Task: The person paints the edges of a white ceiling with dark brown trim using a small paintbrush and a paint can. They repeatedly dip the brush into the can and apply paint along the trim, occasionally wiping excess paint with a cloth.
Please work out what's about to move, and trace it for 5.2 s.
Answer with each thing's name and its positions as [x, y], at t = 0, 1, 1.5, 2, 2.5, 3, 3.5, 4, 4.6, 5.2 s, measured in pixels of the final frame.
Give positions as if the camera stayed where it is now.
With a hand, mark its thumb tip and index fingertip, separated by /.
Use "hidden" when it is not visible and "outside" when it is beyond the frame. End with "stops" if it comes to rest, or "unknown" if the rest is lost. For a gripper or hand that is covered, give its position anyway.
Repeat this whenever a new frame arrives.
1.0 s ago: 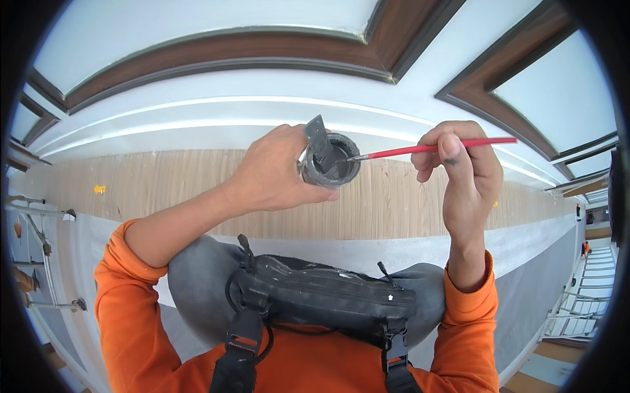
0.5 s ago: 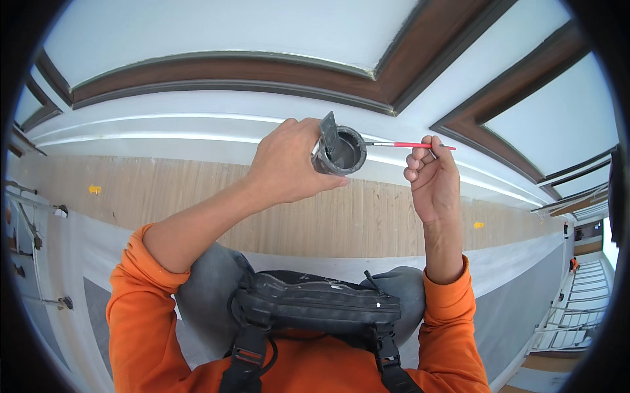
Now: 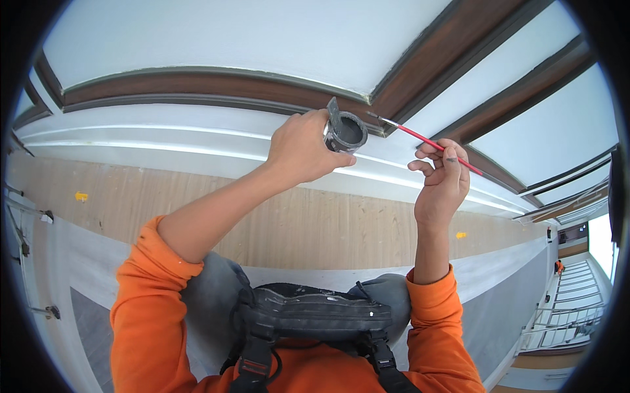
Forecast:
small can of dark gray paint: [345, 133] [342, 137] [344, 139] [346, 142] [349, 145] stops
thin red paintbrush: [425, 140] [407, 137] [409, 123] [406, 105] [399, 92] [392, 86] [384, 75] [382, 71] [386, 71] [388, 72]
left hand: [347, 162]/[330, 133] [342, 164]/[327, 133] [343, 167]/[329, 130] [342, 168]/[328, 133] [344, 169]/[329, 137] [345, 171]/[331, 135] stops
right hand: [450, 149]/[438, 141] [406, 139]/[405, 132] [405, 122]/[404, 115] [397, 101]/[397, 97] [391, 90]/[392, 89] [385, 84]/[387, 80] [377, 72]/[382, 74] [376, 69]/[387, 75] [378, 69]/[384, 73] [381, 71]/[386, 72]

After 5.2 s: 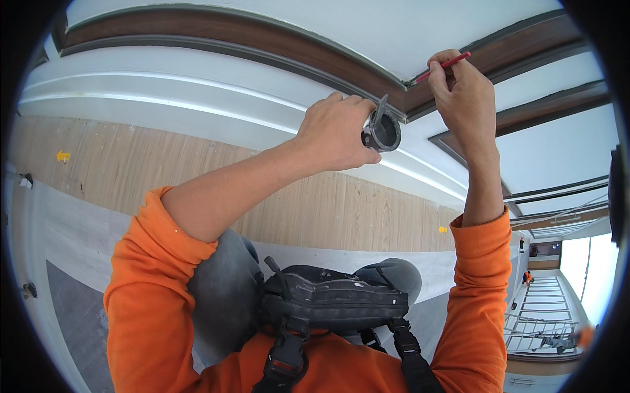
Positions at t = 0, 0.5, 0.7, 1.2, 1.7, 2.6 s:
small can of dark gray paint: [382, 132] [381, 132] [382, 132] [384, 134] [382, 134] [365, 155]
thin red paintbrush: [438, 69] [444, 79] [451, 83] [442, 80] [440, 83] [436, 150]
left hand: [371, 157]/[362, 121] [371, 157]/[361, 120] [372, 158]/[362, 119] [371, 160]/[368, 115] [369, 159]/[367, 116] [355, 178]/[362, 136]
right hand: [433, 66]/[435, 68] [439, 75]/[439, 74] [446, 78]/[447, 75] [438, 76]/[438, 74] [438, 79]/[439, 78] [440, 139]/[431, 144]

